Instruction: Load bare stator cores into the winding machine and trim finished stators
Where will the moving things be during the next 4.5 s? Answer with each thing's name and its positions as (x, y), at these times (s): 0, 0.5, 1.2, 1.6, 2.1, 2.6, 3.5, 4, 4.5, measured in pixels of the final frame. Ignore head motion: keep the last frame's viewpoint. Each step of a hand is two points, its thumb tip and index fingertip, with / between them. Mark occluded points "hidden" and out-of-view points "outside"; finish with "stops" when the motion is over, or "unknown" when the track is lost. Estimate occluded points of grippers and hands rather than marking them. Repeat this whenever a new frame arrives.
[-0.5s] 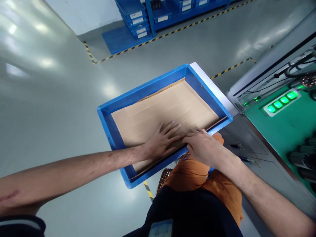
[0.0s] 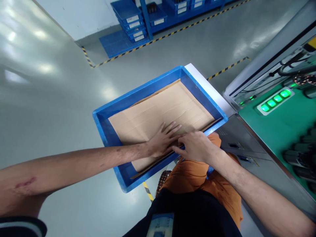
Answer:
brown cardboard sheet: (159, 126) (158, 123) (162, 123) (159, 122) (156, 126) (159, 122) (160, 119) (162, 127) (163, 125)
large blue plastic bin: (158, 124) (158, 124) (158, 124) (158, 124) (151, 125) (160, 116) (158, 115) (169, 121) (170, 121)
left hand: (175, 147)/(184, 135) (198, 130)/(211, 125) (185, 102)/(184, 87) (202, 125)/(206, 115) (185, 136)/(195, 126) (161, 124)/(165, 108) (165, 116)/(169, 100) (167, 105)/(177, 98) (168, 106)/(176, 97)
right hand: (173, 147)/(182, 148) (179, 140)/(183, 143) (178, 140)/(183, 142) (179, 140)/(183, 141) (187, 136)/(191, 138) (188, 139)/(194, 136) (150, 160)/(137, 168) (132, 132)/(129, 134) (124, 130)/(117, 128)

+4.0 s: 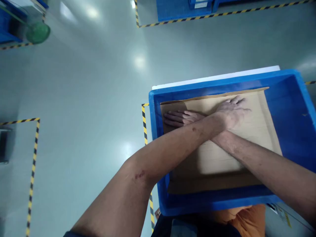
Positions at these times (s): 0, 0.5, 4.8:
brown cardboard sheet: (219, 144) (221, 141) (205, 137)
large blue plastic bin: (231, 142) (231, 141) (205, 135)
left hand: (234, 118)/(249, 113) (234, 120)/(249, 112) (223, 155)/(244, 126)
right hand: (178, 132)/(172, 130) (169, 125)/(161, 117) unknown

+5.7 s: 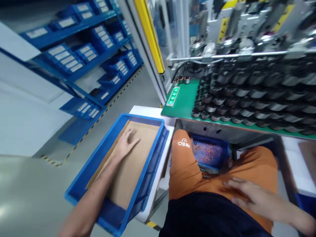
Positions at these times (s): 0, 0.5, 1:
left hand: (139, 138)/(135, 130) (197, 109)/(192, 118) (185, 97)/(184, 102)
right hand: (231, 196)/(223, 182) outside outside

